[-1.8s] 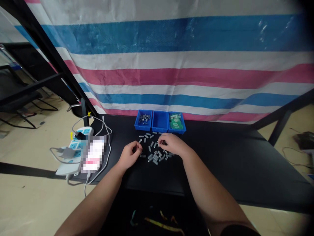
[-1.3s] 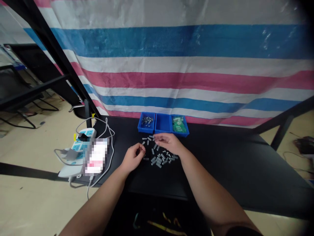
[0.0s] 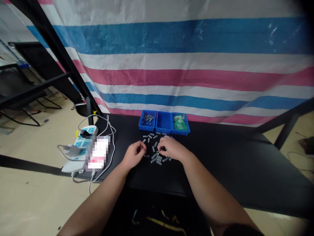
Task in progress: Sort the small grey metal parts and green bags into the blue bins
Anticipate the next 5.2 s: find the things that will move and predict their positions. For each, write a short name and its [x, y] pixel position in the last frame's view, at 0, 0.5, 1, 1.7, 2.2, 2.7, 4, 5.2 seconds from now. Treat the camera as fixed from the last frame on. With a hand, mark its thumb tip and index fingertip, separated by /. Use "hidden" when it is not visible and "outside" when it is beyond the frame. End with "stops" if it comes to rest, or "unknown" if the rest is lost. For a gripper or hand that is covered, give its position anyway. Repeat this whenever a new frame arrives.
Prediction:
right hand: [161, 151]/[160, 152] [157, 150]/[155, 148] [157, 148]/[156, 149] [156, 139]/[154, 130] [162, 155]/[158, 155] [159, 154]/[157, 155] [160, 148]/[157, 148] [156, 148]/[157, 148]

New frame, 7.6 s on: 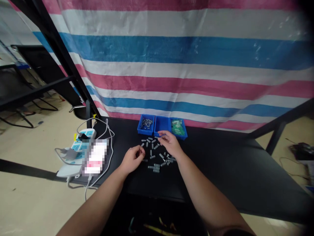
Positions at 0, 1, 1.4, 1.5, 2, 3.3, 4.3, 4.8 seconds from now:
right hand: [158, 138]/[157, 133] [157, 151]/[155, 150] [161, 145]/[158, 143] [165, 150]/[162, 150] [161, 148]/[159, 147] [170, 153]/[167, 153] [164, 137]/[164, 137] [172, 146]/[172, 145]

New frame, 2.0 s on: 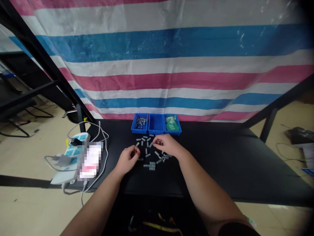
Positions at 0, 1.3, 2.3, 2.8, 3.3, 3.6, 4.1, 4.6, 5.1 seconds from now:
right hand: [155, 147]/[154, 146] [165, 150]/[162, 150] [158, 136]/[157, 135] [167, 144]/[167, 143] [160, 144]/[159, 144] [148, 142]/[147, 136] [165, 140]/[163, 140] [160, 143]/[160, 142] [151, 139]/[151, 130]

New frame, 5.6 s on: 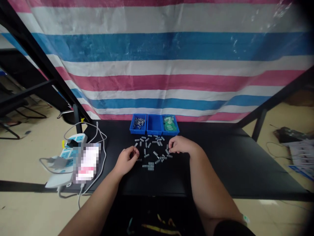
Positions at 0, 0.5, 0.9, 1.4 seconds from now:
right hand: [170, 151]/[170, 149] [152, 148]/[152, 148] [144, 142]/[143, 131] [166, 156]/[162, 155]

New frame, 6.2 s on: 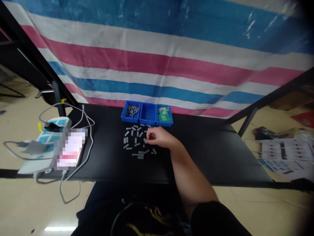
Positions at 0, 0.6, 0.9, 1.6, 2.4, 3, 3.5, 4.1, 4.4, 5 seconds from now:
small metal screw: hidden hidden hidden [150, 154] [151, 153] [146, 140] hidden hidden hidden hidden
right hand: [145, 143]/[147, 141] [138, 128]/[138, 120] [142, 140]/[141, 140] [139, 143]/[141, 142] [152, 152]/[153, 149] [147, 144]/[148, 143] [142, 145]/[144, 143] [147, 130]/[147, 128] [157, 144]/[157, 137] [157, 154]/[155, 154]

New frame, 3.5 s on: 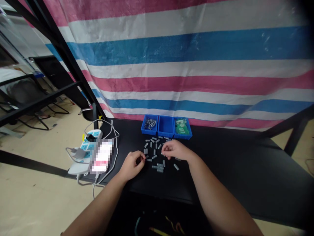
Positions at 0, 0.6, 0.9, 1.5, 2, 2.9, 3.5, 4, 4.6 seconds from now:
small grey cylindrical part: [176, 167] [176, 167] [176, 167] [174, 165] [170, 123] stops
small grey cylindrical part: hidden [177, 158] [177, 158] [177, 158] [177, 158] [178, 151] [171, 148] [163, 151] [151, 160]
left hand: [144, 159]/[145, 159] [143, 159]/[145, 160] [146, 165]/[147, 154] [145, 163]/[147, 156] [145, 160]/[147, 157] [142, 156]/[143, 154] [142, 157]/[143, 157] [143, 159]/[144, 159] [147, 163]/[147, 162]
right hand: [162, 156]/[163, 155] [167, 142]/[166, 140] [177, 156]/[177, 149] [178, 167]/[176, 167] [172, 136]/[174, 134] [176, 154]/[175, 151] [169, 148]/[169, 148] [163, 152]/[161, 148] [153, 159]/[152, 158]

